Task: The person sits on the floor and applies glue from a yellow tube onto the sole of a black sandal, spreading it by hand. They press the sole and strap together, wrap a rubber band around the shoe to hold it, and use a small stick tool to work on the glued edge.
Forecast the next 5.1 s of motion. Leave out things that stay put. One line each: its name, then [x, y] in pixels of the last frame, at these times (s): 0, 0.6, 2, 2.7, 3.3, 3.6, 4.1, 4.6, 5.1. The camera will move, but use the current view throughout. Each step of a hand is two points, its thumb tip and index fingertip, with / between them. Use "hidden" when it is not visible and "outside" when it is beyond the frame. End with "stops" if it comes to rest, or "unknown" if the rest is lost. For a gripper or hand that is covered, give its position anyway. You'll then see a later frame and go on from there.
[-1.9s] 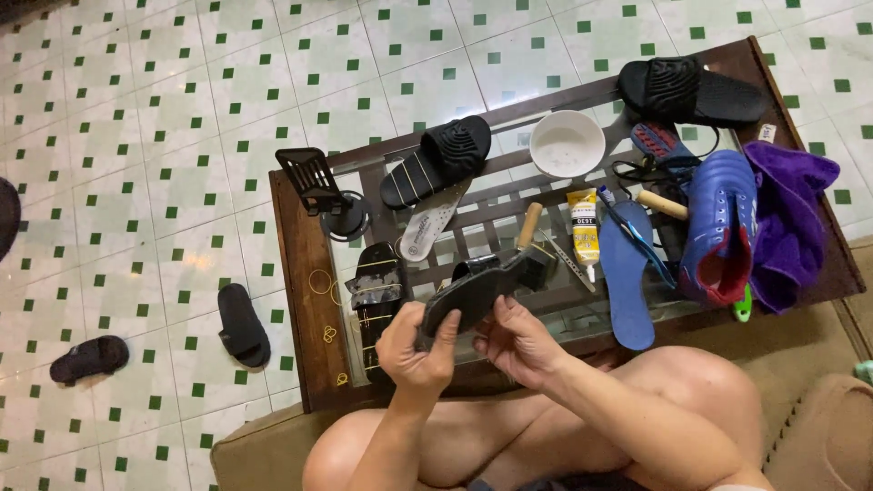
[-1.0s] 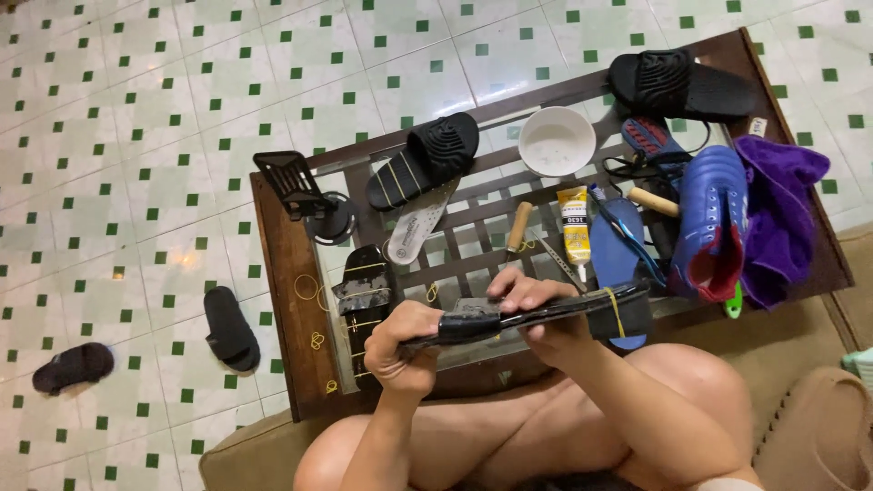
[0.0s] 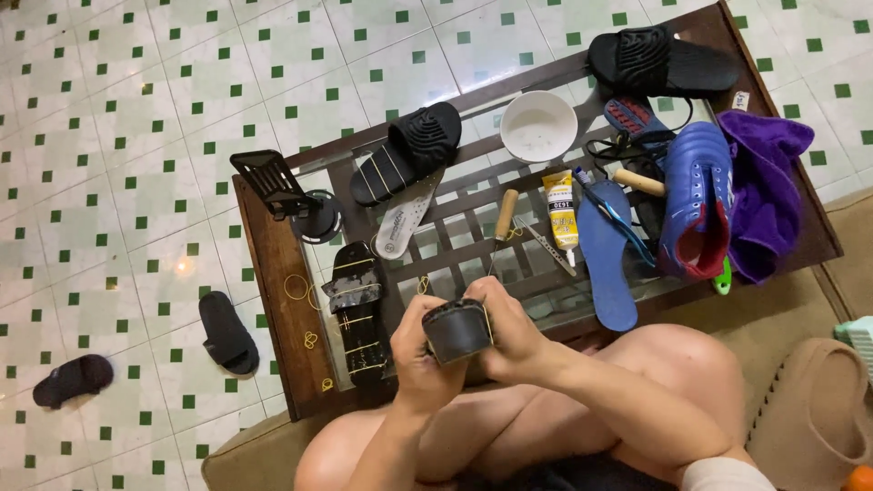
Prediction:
black block-heeled sandal: [457, 331] [348, 308] [431, 307] [469, 313] [470, 313] [457, 316] [417, 335] [413, 327] [421, 328]
yellow rubber band: [485, 321] [485, 321] [451, 299] hidden hidden hidden hidden hidden [434, 306]
left hand: [468, 335]/[464, 319] [367, 316]/[336, 300] [421, 300]/[423, 290] [463, 301]/[459, 289] [471, 295]/[468, 280] [462, 303]/[457, 286] [416, 320]/[412, 302] [415, 311]/[415, 290] [421, 313]/[420, 289]
right hand: [478, 341]/[467, 312] [522, 263]/[523, 259] [461, 296]/[464, 297] [483, 294]/[482, 296] [524, 286]/[512, 260] [500, 296]/[499, 297] [432, 325]/[413, 283] [455, 286]/[456, 288] [445, 304]/[446, 308]

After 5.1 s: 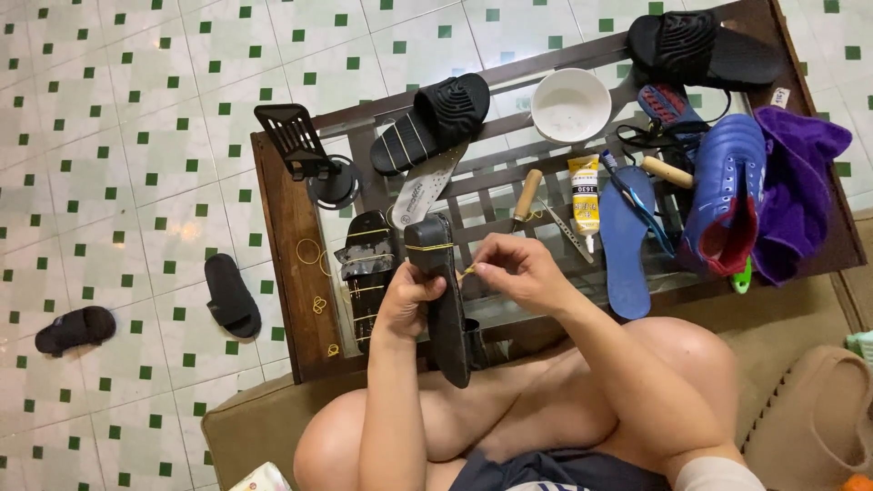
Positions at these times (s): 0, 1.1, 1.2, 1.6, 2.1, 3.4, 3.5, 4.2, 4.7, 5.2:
black block-heeled sandal: [443, 300] [444, 296] [445, 293] [474, 278] [478, 279] [509, 294] [510, 299] [395, 276] [420, 270] [474, 292]
yellow rubber band: [465, 273] [485, 283] [509, 267] [500, 270] [532, 255] [523, 281] [520, 288] [473, 281] [484, 271] [523, 282]
left hand: [444, 284]/[444, 261] [450, 281]/[447, 264] [454, 282]/[448, 268] [454, 300]/[455, 286] [464, 297]/[461, 283] [472, 299]/[483, 315] [463, 304]/[475, 323] [392, 272]/[362, 272] [431, 277]/[409, 264] [434, 279]/[461, 278]
right hand: [477, 272]/[477, 276] [504, 276]/[475, 280] [515, 264]/[479, 244] [495, 320]/[482, 221] [508, 301]/[506, 199] [553, 334]/[536, 251] [553, 352]/[526, 267] [600, 289]/[597, 319] [547, 293]/[504, 205] [531, 352]/[495, 239]

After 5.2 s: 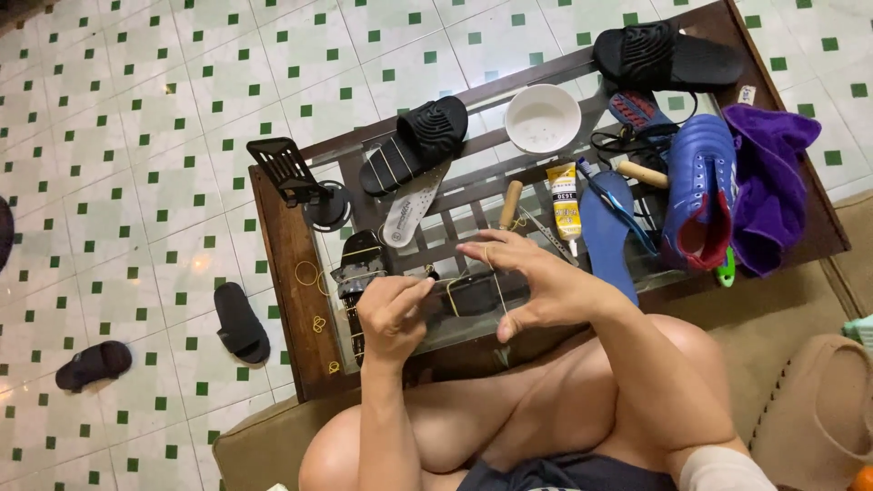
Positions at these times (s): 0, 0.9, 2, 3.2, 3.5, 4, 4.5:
black block-heeled sandal: [450, 297] [446, 274] [448, 288] [466, 277] [455, 299] stops
yellow rubber band: [494, 284] [444, 296] [485, 277] [456, 287] [451, 288] [445, 286] [449, 281]
left hand: [412, 287]/[436, 284] [441, 288]/[428, 260] [412, 288]/[434, 280] [465, 296]/[445, 266] [459, 296]/[448, 293] [448, 287]/[443, 292] [430, 278]/[440, 296]
right hand: [502, 350]/[463, 245] [465, 328]/[483, 329] [483, 333]/[450, 249] [489, 289]/[494, 215] [473, 283]/[467, 284] [466, 272]/[472, 290] [466, 269]/[463, 287]

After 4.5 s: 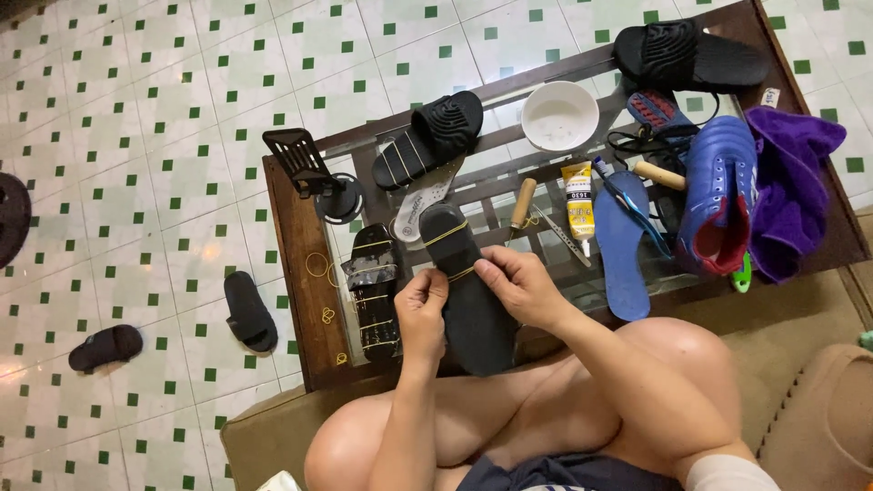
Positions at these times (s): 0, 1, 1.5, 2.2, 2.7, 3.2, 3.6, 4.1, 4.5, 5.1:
black block-heeled sandal: [464, 289] [463, 295] [416, 260] [338, 283] [345, 285] [356, 281] [363, 281] [389, 281] [403, 275] [464, 267]
yellow rubber band: [461, 274] [460, 275] [407, 248] [322, 258] [327, 265] [335, 261] [343, 261] [373, 258] [377, 267] hidden
yellow rubber band: [531, 222] [531, 222] [531, 222] [531, 222] [531, 222] [531, 222] [531, 225] [508, 242] [503, 231] [540, 220]
left hand: [442, 270]/[451, 289] [446, 274]/[453, 283] [426, 274]/[400, 255] [318, 283]/[323, 276] [332, 285]/[332, 274] [340, 282]/[341, 275] [347, 279]/[354, 275] [374, 276]/[371, 260] [394, 280]/[377, 268] [496, 304]/[468, 264]
right hand: [479, 262]/[475, 280] [472, 256]/[472, 283] [494, 237]/[474, 235] [470, 263]/[471, 269] [542, 200]/[541, 206] [537, 225]/[538, 219] [534, 233]/[540, 231] [492, 268]/[498, 271] [473, 312]/[479, 214] [512, 267]/[523, 189]

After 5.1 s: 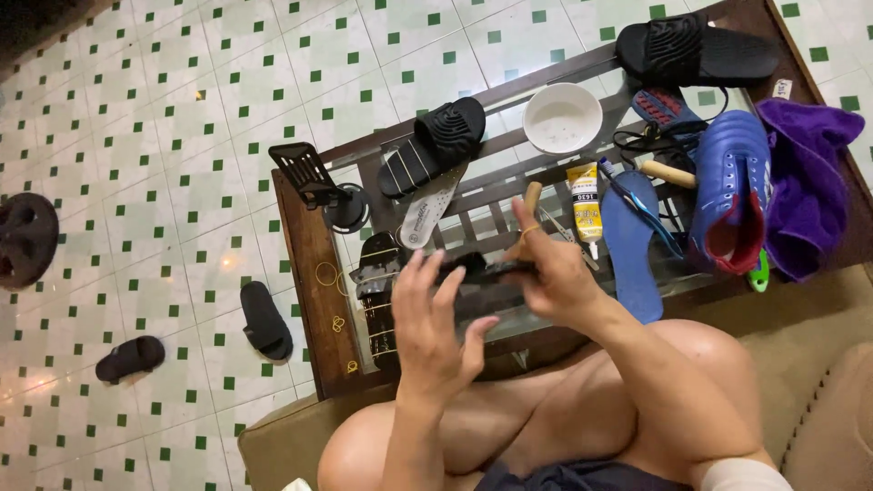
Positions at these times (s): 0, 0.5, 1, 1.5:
black block-heeled sandal: [464, 274] [457, 316] [454, 328] [472, 327]
yellow rubber band: [528, 232] [556, 226] [514, 277] [507, 292]
left hand: [495, 312]/[465, 273] [473, 318]/[458, 309] [465, 312]/[499, 294] [467, 335]/[486, 322]
right hand: [513, 273]/[520, 195] [544, 277]/[541, 197] [512, 349]/[506, 283] [534, 344]/[522, 275]

